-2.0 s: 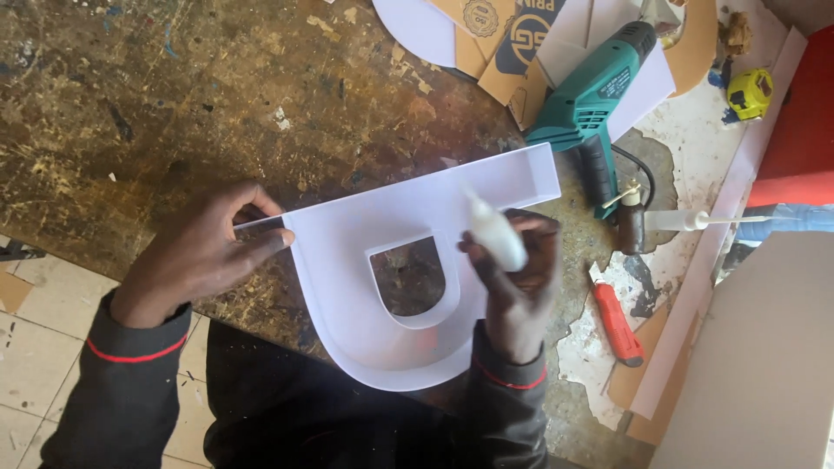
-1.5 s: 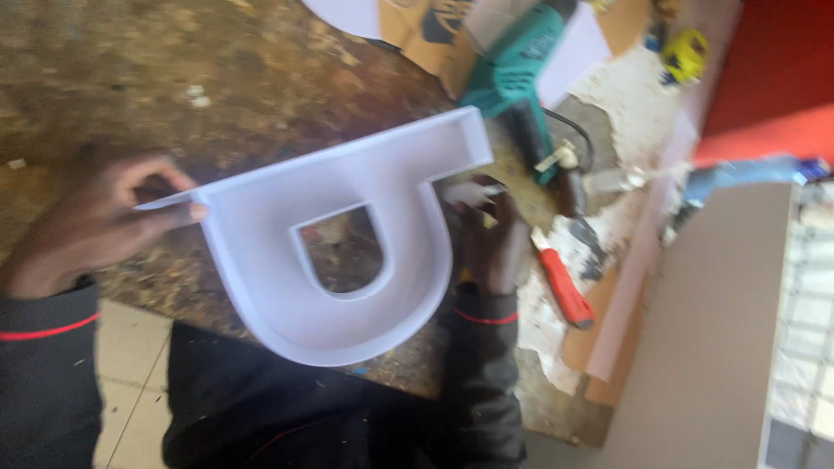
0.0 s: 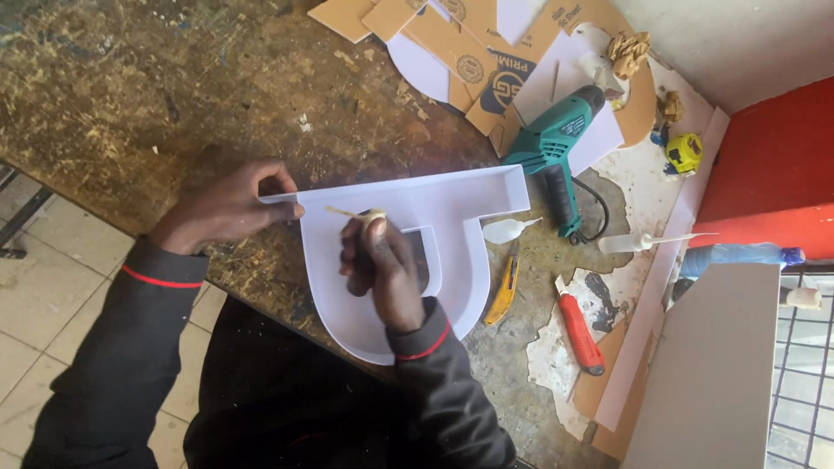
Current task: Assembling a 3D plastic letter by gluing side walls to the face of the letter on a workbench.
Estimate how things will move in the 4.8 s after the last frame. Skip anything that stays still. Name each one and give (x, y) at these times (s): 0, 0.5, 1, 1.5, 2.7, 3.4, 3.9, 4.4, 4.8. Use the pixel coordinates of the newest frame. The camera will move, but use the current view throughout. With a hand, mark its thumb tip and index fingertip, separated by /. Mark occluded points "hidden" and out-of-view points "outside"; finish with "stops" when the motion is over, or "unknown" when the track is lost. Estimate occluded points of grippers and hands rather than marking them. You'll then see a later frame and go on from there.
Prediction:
small brown spray bottle: (369, 236) (338, 244) (344, 243) (437, 261) (527, 285) (521, 284) (534, 286) hidden hidden
left hand: (300, 211)/(292, 197) (298, 208)/(295, 194) (300, 211)/(297, 197) (309, 211)/(295, 207) (302, 211)/(292, 205) (279, 236)/(280, 213) (264, 221)/(276, 200) (316, 267)/(322, 236) (316, 290)/(322, 261)
right hand: (378, 214)/(346, 234) (362, 204)/(324, 237) (365, 207)/(330, 238) (479, 253)/(423, 263) (546, 283)/(537, 273) (515, 317)/(495, 303) (506, 328)/(486, 292) (493, 308)/(487, 277) (522, 303)/(506, 272)

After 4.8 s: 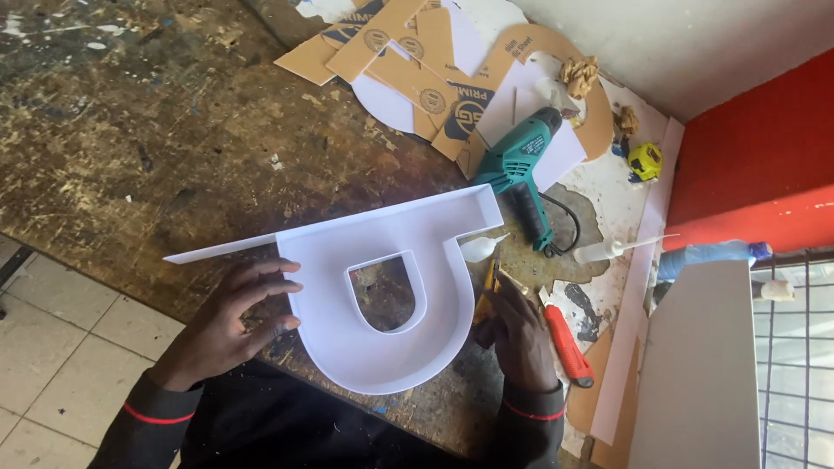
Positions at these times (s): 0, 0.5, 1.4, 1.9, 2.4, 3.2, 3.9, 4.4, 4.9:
white plastic letter P: (378, 241) (379, 241) (394, 258) (389, 256) (397, 258) (400, 257) (397, 258) (395, 257) (388, 255)
yellow utility knife: (487, 292) (483, 298) (533, 303) (320, 353) (300, 335) (289, 319) (280, 321) (278, 325) (276, 285)
left hand: (295, 322)/(299, 292) (299, 344)/(310, 311) (328, 353)/(333, 308) (270, 293)/(290, 266) (283, 306)/(303, 274) (276, 301)/(279, 304) (273, 310)/(284, 304) stops
right hand: (506, 319)/(487, 289) (499, 312)/(467, 276) (521, 313)/(535, 282) (314, 355)/(316, 330) (301, 339)/(304, 319) (296, 325)/(299, 312) (301, 330)/(301, 314) (302, 332)/(305, 323) (309, 346)/(330, 310)

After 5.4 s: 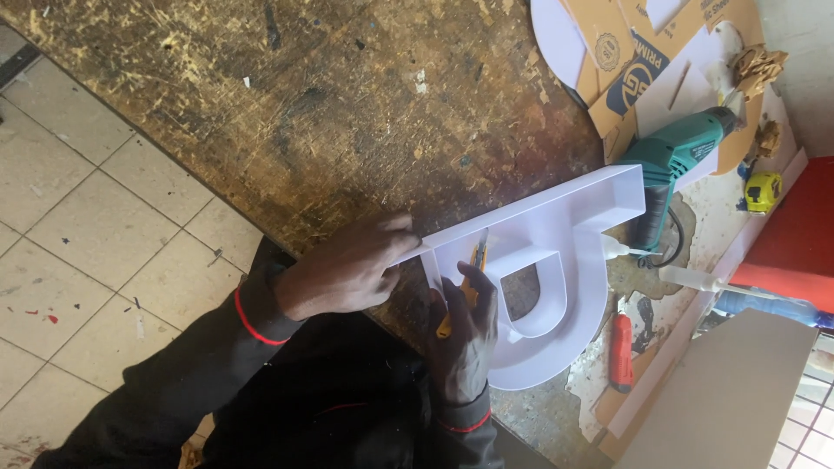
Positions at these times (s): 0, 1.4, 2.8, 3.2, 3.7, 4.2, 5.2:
yellow utility knife: (464, 289) (464, 349) (449, 314) (453, 306) (603, 336) (462, 338) (454, 293)
left hand: (394, 268)/(404, 266) (379, 257)/(386, 251) (377, 259)/(391, 268) (400, 259)/(396, 255) (402, 256)/(395, 246) (381, 257)/(392, 247) (394, 258)/(396, 255)
right hand: (441, 291)/(439, 281) (446, 343)/(452, 326) (437, 303)/(443, 303) (435, 291)/(435, 291) (493, 336)/(495, 338) (446, 327)/(452, 322) (436, 277)/(440, 278)

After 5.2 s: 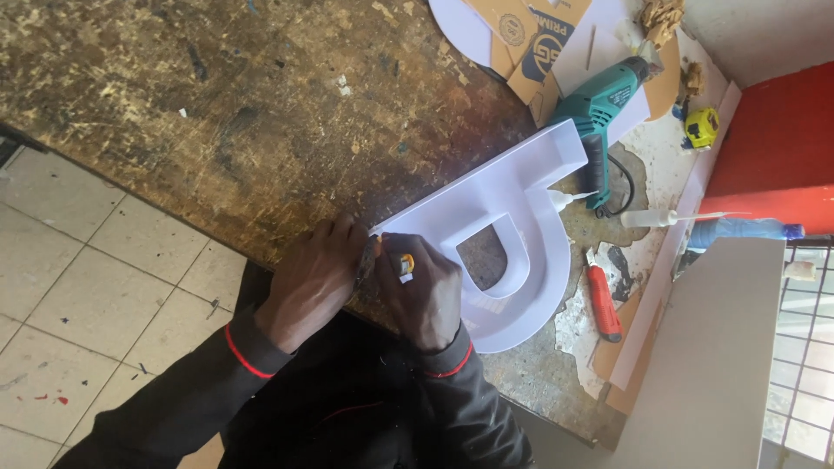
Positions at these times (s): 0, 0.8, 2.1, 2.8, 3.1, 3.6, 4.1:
yellow utility knife: (397, 258) (410, 297) (400, 269) (405, 268) (408, 268) (410, 257) (509, 260)
right hand: (377, 247)/(381, 247) (397, 293)/(394, 281) (404, 263)/(391, 280) (401, 244)/(394, 271) (408, 252)/(405, 272) (393, 231)/(395, 263) (510, 282)/(488, 306)

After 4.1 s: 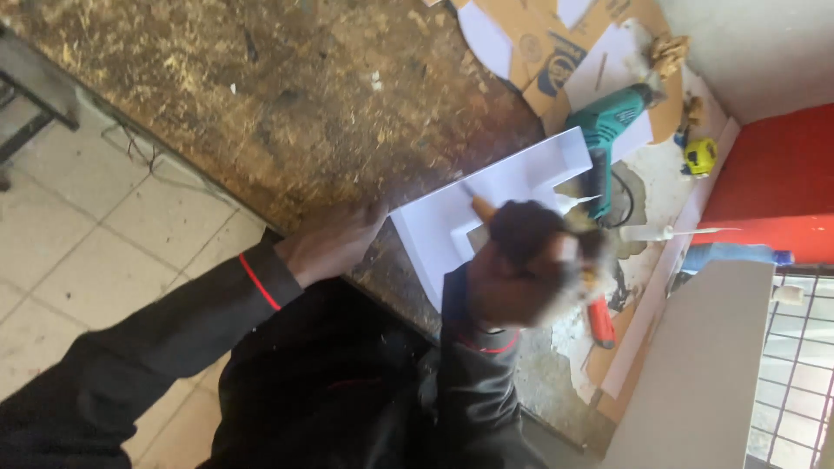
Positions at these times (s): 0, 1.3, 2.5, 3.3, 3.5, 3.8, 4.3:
white plastic letter P: (467, 208) (476, 211) (501, 214) (487, 210) (485, 209) (473, 205) (468, 200)
yellow utility knife: (521, 237) (635, 311) (579, 318) (479, 296) (433, 263) (417, 247) (414, 242)
left hand: (364, 226)/(371, 220) (360, 236)/(354, 238) outside (381, 225)/(387, 215) (383, 226)/(385, 222) (375, 231)/(378, 226) (369, 224)/(366, 232)
right hand: (520, 255)/(499, 278) (637, 311)/(662, 290) (587, 293)/(591, 272) (544, 327)/(477, 320) (482, 285)/(434, 292) (449, 258)/(412, 273) (448, 250)/(413, 267)

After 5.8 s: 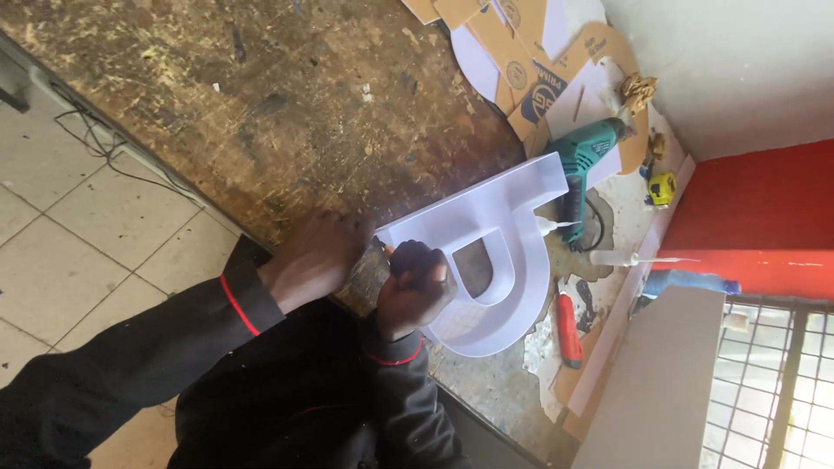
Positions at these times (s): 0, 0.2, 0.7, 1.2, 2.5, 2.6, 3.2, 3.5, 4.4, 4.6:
white plastic letter P: (465, 219) (467, 217) (464, 217) (473, 224) (462, 220) (452, 243) (464, 223) (465, 219) (469, 229) (476, 230)
yellow utility knife: (408, 263) (407, 257) (402, 249) (471, 282) (426, 262) (502, 311) (402, 261) (399, 257) (422, 302) (489, 319)
right hand: (442, 266)/(412, 282) (438, 265)/(407, 280) (419, 251)/(398, 273) (518, 301)/(475, 321) (440, 243)/(416, 268) (564, 365)/(513, 362) (426, 259)/(405, 281) (424, 264)/(402, 285) (425, 292)/(418, 320) (503, 331)/(469, 341)

